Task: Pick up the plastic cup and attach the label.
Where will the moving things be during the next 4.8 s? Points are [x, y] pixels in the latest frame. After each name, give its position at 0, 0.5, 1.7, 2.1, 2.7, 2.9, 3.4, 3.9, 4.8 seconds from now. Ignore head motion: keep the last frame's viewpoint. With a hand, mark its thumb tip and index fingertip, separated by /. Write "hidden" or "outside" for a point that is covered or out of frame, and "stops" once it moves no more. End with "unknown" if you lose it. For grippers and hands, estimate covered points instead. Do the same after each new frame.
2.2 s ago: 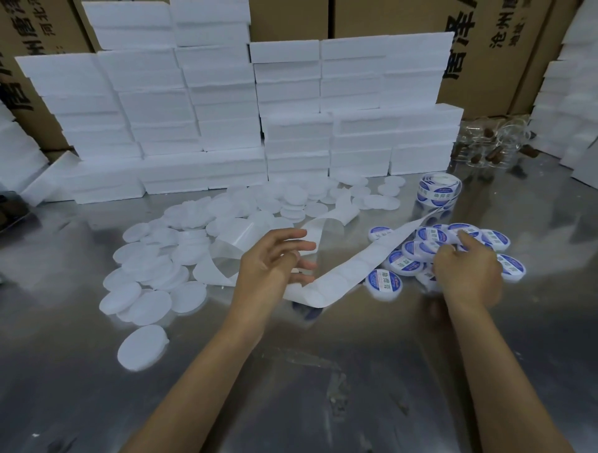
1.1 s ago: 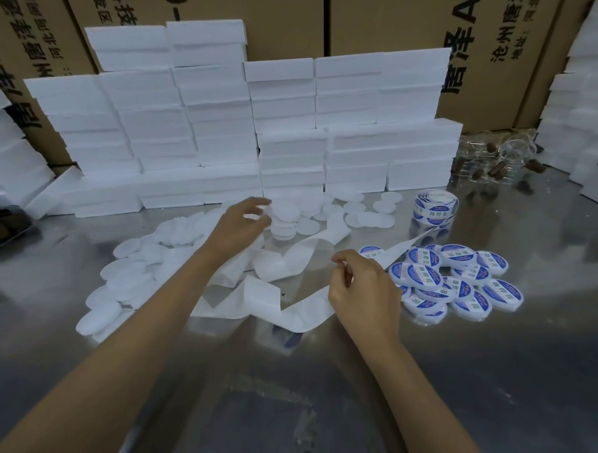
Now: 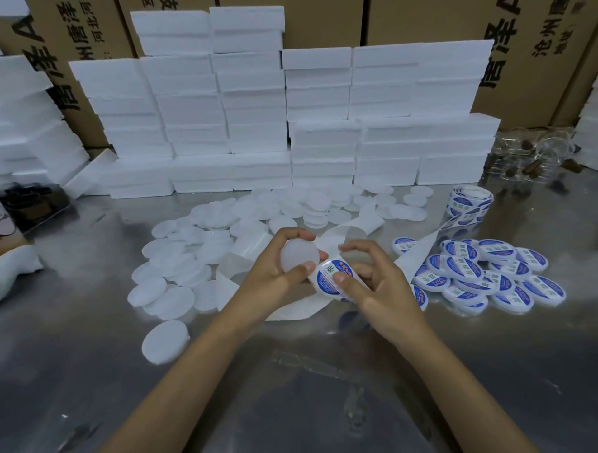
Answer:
round translucent plastic cup: [299, 256] [300, 259] [337, 254] [338, 256] [331, 254] [341, 257] [348, 265] [342, 262] [411, 265]
round blue and white label: [335, 277] [337, 277] [344, 258] [343, 258] [332, 253] [341, 256] [348, 265] [342, 262] [411, 263]
long white label backing strip: [322, 291] [321, 301] [355, 297] stops
left hand: [315, 260]/[313, 237] [319, 256]/[315, 238] [302, 223]/[341, 223] [308, 228]/[345, 230] [299, 225]/[337, 228] [310, 229]/[349, 230] [352, 269]/[341, 244] [341, 256]/[332, 245] [276, 193]/[284, 193]
right hand: [336, 273]/[337, 250] [334, 274]/[327, 267] [339, 251]/[354, 246] [338, 255]/[351, 247] [329, 256]/[375, 229] [323, 260]/[353, 267] [364, 241]/[364, 278] [354, 249]/[365, 288] [420, 253]/[430, 285]

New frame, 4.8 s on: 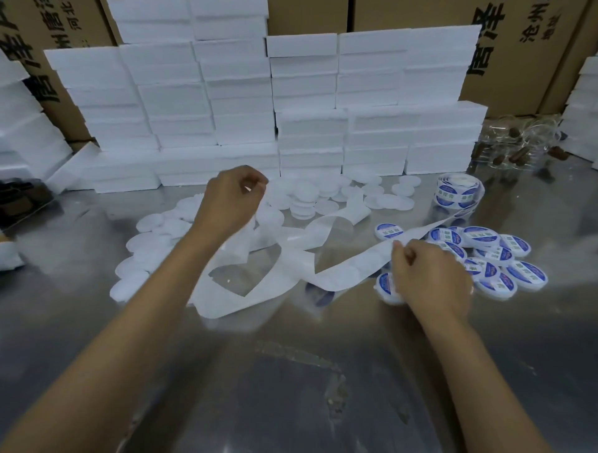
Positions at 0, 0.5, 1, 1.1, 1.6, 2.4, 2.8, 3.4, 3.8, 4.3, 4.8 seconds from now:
round translucent plastic cup: [392, 253] [425, 254] stops
round translucent plastic cup: hidden [275, 215] [267, 184] [268, 197] [291, 255] [275, 232] [267, 220] [322, 235] [328, 237] [319, 239] [332, 252]
round blue and white label: [392, 252] [425, 252] stops
round blue and white label: hidden hidden hidden hidden [322, 267] [322, 263] [347, 233] [332, 237] [332, 240] [319, 239] [331, 252]
long white label backing strip: [332, 278] [332, 278] [332, 277] [314, 265] [305, 281] [303, 267] [326, 294] stops
left hand: [259, 184]/[267, 184] [285, 227]/[269, 208] [255, 180]/[267, 173] [253, 194]/[269, 173] [313, 268]/[327, 250] [308, 263]/[318, 256] [257, 228]/[279, 204] [312, 244]/[325, 211] [319, 247]/[330, 213] [308, 246]/[318, 217] [320, 259]/[333, 231]
right hand: [402, 242]/[412, 273] [384, 243]/[394, 269] [324, 297]/[315, 279] [329, 284]/[326, 286] [324, 270]/[313, 260] [331, 257]/[330, 249] [348, 237]/[356, 230] [326, 242]/[339, 233] [326, 244]/[339, 237] [318, 245]/[368, 194] [338, 238]/[365, 275]

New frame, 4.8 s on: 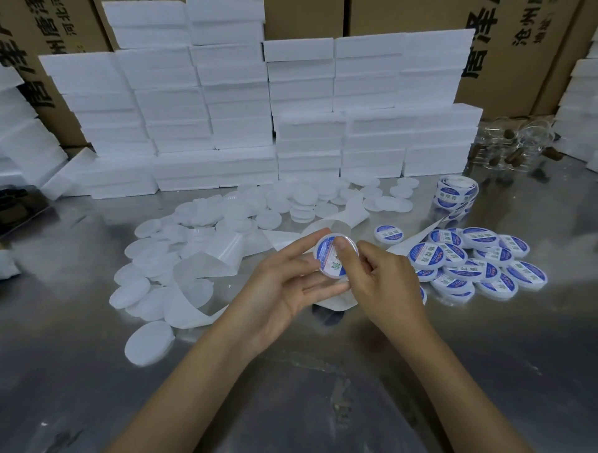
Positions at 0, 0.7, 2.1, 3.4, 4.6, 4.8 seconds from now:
round translucent plastic cup: [336, 256] [318, 266] hidden [425, 264] stops
round translucent plastic cup: hidden hidden hidden [329, 232] [302, 245] [303, 247]
round blue and white label: [335, 256] [318, 266] hidden [425, 262] stops
long white label backing strip: [336, 302] [336, 302] [336, 302] [336, 302] [305, 271] [299, 283]
left hand: [323, 263]/[335, 234] [310, 247]/[318, 241] [261, 197]/[267, 198] [329, 245]/[344, 206] [292, 243]/[310, 241] [294, 247]/[310, 244]
right hand: [341, 241]/[368, 278] [324, 256]/[339, 283] [398, 243]/[404, 263] [345, 239]/[334, 262] [327, 270]/[325, 271] [322, 268]/[323, 264]

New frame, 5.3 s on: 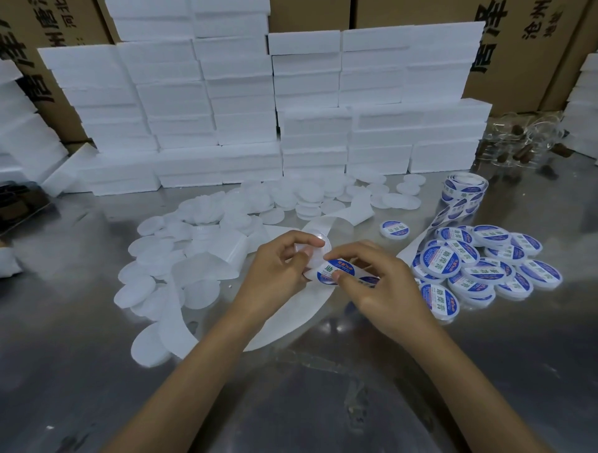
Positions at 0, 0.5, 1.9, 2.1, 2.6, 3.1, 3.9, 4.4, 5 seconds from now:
round translucent plastic cup: [313, 250] [308, 247] [340, 241] [341, 242] [313, 243] [313, 251] [337, 263] [347, 250] [458, 245]
round blue and white label: [335, 272] [361, 224] [346, 242] [345, 243] [314, 243] [313, 251] [337, 263] [347, 250] [459, 243]
long white label backing strip: [313, 294] [328, 261] [345, 296] stops
left hand: [306, 248]/[323, 246] [307, 244]/[311, 218] [325, 243]/[346, 215] [331, 244]/[347, 213] [314, 243]/[326, 219] [323, 239]/[299, 231] [340, 261]/[338, 240] [331, 252]/[335, 229] [277, 239]/[291, 227]
right hand: [336, 272]/[324, 259] [357, 245]/[365, 208] [344, 246]/[351, 226] [343, 248]/[350, 227] [325, 267]/[322, 226] [316, 272]/[344, 213] [351, 237]/[342, 252] [360, 243]/[356, 228] [462, 244]/[472, 223]

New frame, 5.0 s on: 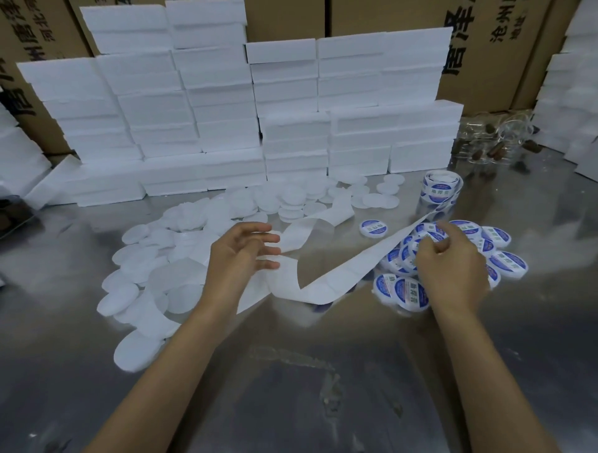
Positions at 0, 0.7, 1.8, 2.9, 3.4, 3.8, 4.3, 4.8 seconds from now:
round translucent plastic cup: hidden hidden [281, 236] [286, 248] [279, 251] [262, 236] [252, 226] [241, 227]
round blue and white label: hidden hidden [313, 277] [306, 274] [323, 242] [337, 241] [335, 249] [337, 250]
long white label backing strip: [318, 291] [318, 291] [294, 272] [285, 278] [300, 267] [251, 248] stops
left hand: [255, 242]/[268, 230] [278, 210]/[282, 208] [277, 231]/[282, 232] [286, 245]/[287, 240] [279, 246]/[278, 242] [262, 233]/[257, 228] [249, 222]/[247, 226] [246, 218]/[243, 219]
right hand: [431, 239]/[440, 219] [352, 248]/[346, 244] [317, 275]/[315, 283] [307, 273]/[301, 257] [327, 252]/[331, 230] [336, 249]/[341, 227] [337, 255]/[340, 234] [332, 251]/[341, 234]

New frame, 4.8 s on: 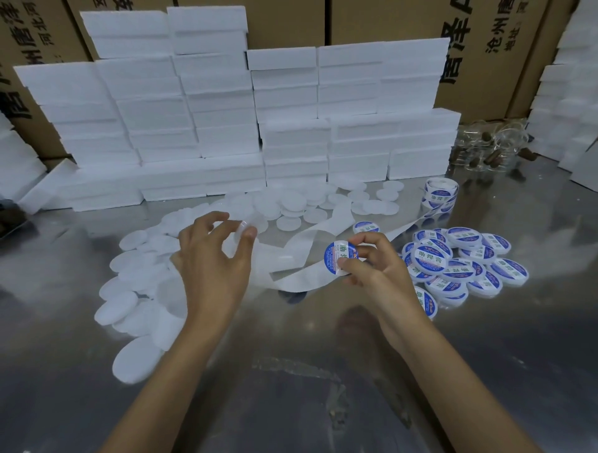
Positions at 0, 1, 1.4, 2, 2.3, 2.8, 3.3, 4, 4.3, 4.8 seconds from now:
round translucent plastic cup: [245, 234] [320, 261] [321, 261] [328, 259] [337, 264] [318, 268] [331, 272] [389, 279] [412, 282] [412, 282]
round blue and white label: [341, 258] [323, 263] [324, 261] [329, 258] [337, 264] [318, 267] [331, 272] [389, 278] [411, 280] [411, 280]
left hand: [249, 225]/[246, 226] [306, 259]/[322, 236] [310, 259]/[322, 234] [314, 257]/[330, 236] [333, 272]/[336, 241] [319, 259]/[317, 244] [328, 268]/[328, 241] [285, 251]/[303, 242] [280, 213]/[284, 204] [294, 223]/[293, 227]
right hand: [336, 259]/[346, 242] [316, 266]/[328, 247] [316, 264]/[327, 243] [314, 262]/[338, 273] [352, 240]/[357, 277] [306, 281]/[328, 277] [341, 247]/[343, 286] [412, 242]/[420, 269] [322, 277]/[327, 277] [319, 282]/[314, 264]

